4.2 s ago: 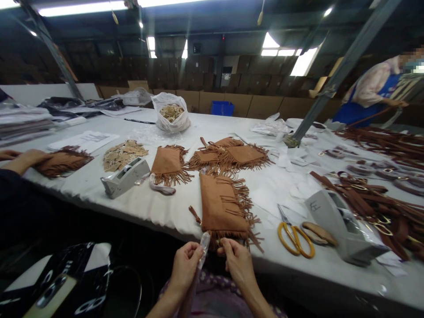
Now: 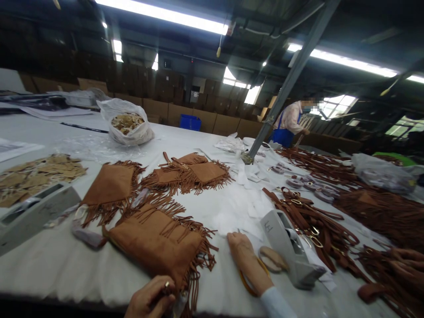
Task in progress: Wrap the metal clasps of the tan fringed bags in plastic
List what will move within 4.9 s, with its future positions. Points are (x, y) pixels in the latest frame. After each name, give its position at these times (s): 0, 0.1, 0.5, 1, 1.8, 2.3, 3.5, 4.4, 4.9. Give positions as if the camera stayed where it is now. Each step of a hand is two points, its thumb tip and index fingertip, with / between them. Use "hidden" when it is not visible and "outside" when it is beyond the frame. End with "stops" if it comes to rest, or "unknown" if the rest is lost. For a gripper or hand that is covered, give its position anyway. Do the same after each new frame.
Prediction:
tan fringed bag: (159, 241) (160, 241) (164, 243) (162, 246) (161, 248) (164, 246) (164, 249) stops
small translucent plastic sheet: hidden (231, 227) (238, 237) (205, 291) (228, 265) (235, 268) outside outside outside
left hand: (172, 293)/(176, 291) (172, 291)/(174, 291) (197, 270)/(198, 283) (202, 283)/(200, 292) (202, 281)/(203, 290) (203, 283)/(207, 293) outside outside (170, 302)/outside
right hand: (231, 239)/(228, 242) (231, 236)/(229, 239) (241, 232)/(238, 235) (204, 297)/(203, 308) (225, 269)/(226, 276) (223, 270)/(226, 272) outside/(174, 313) (192, 308)/(180, 291) outside

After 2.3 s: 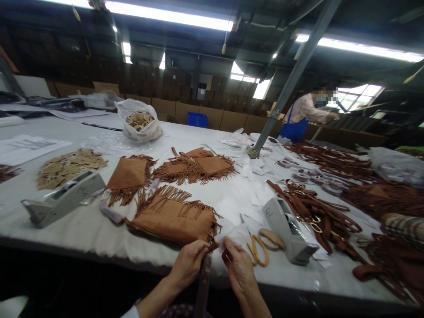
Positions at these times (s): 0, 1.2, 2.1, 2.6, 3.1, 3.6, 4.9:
small translucent plastic sheet: (235, 238) (185, 292) (174, 294) (177, 283) (172, 287) (179, 275) hidden
left hand: (208, 247)/(211, 255) (188, 267)/(191, 281) (183, 274)/(180, 292) (181, 261)/(182, 276) (177, 262)/(177, 272) (179, 268)/(182, 266) unknown
right hand: (224, 238)/(227, 241) (196, 277)/(185, 267) (199, 266)/(189, 253) (195, 273)/(193, 278) (181, 264)/(182, 277) (181, 263)/(182, 277) (316, 240)/(314, 242)

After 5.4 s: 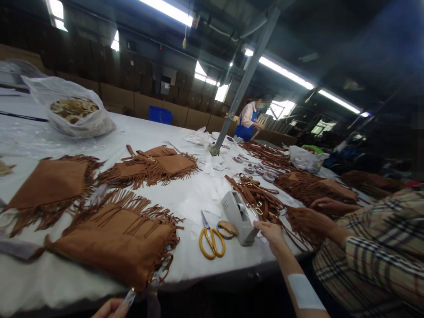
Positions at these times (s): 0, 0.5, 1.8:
piece of clear tape: (253, 221) (257, 238) hidden
right hand: (255, 220)/(254, 223) (258, 244)/(258, 251) (125, 289)/(137, 302)

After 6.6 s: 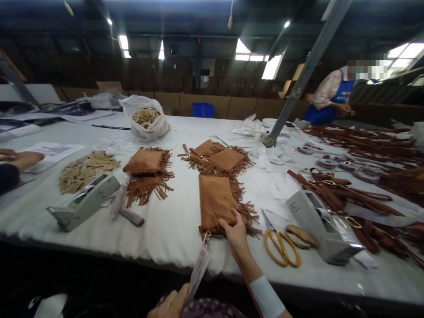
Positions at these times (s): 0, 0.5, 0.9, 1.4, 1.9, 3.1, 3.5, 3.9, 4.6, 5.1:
tan fringed bag: (219, 203) (212, 212) (206, 220) (204, 223) (204, 222) (202, 223) stops
right hand: (222, 217)/(231, 207) (203, 255)/(200, 268) (185, 258)/(186, 268) (189, 258)/(191, 275) (184, 258)/(188, 272) (183, 254)/(185, 271) (184, 258)/(184, 276) (175, 262)/(178, 269) (175, 266)/(178, 268) (180, 254)/(178, 268)

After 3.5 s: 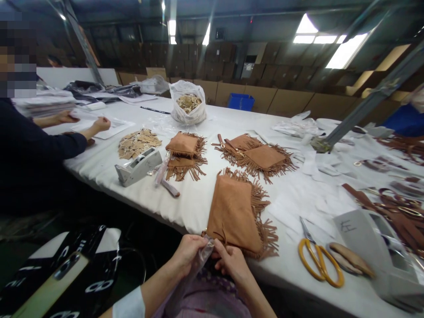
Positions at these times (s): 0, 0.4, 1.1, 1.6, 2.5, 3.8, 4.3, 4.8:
tan fringed bag: (233, 213) (233, 214) (234, 214) (236, 212) (239, 209) hidden hidden (242, 211)
piece of clear tape: hidden hidden hidden hidden hidden outside outside (313, 285)
left hand: (211, 239)/(208, 247) (203, 236)/(207, 254) (208, 252)/(209, 253) (210, 258)/(218, 255) (222, 251)/(223, 256) unknown
right hand: (214, 237)/(211, 252) (207, 237)/(209, 244) (207, 240)/(208, 243) (213, 232)/(209, 243) (224, 238)/(224, 248) outside outside (303, 295)/(299, 296)

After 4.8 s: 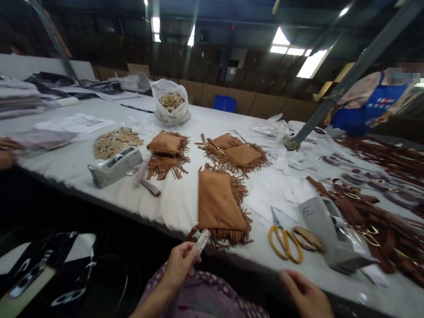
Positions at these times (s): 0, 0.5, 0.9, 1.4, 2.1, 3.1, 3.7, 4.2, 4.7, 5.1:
piece of clear tape: (277, 261) (199, 244) hidden hidden hidden hidden hidden hidden hidden hidden
left hand: (201, 244)/(201, 250) (199, 247)/(202, 251) (202, 247)/(203, 252) (199, 252)/(203, 242) (200, 248)/(203, 252) (199, 252)/(202, 259) (200, 250)/(195, 247) (194, 243)/(190, 245) unknown
right hand: (269, 270)/(266, 273) (200, 243)/(202, 255) (201, 243)/(202, 252) (202, 243)/(205, 256) (212, 247)/(212, 242) (200, 245)/(202, 241) (208, 240)/(199, 238) (207, 244)/(202, 243) (234, 240)/(233, 242) (229, 239)/(234, 224)

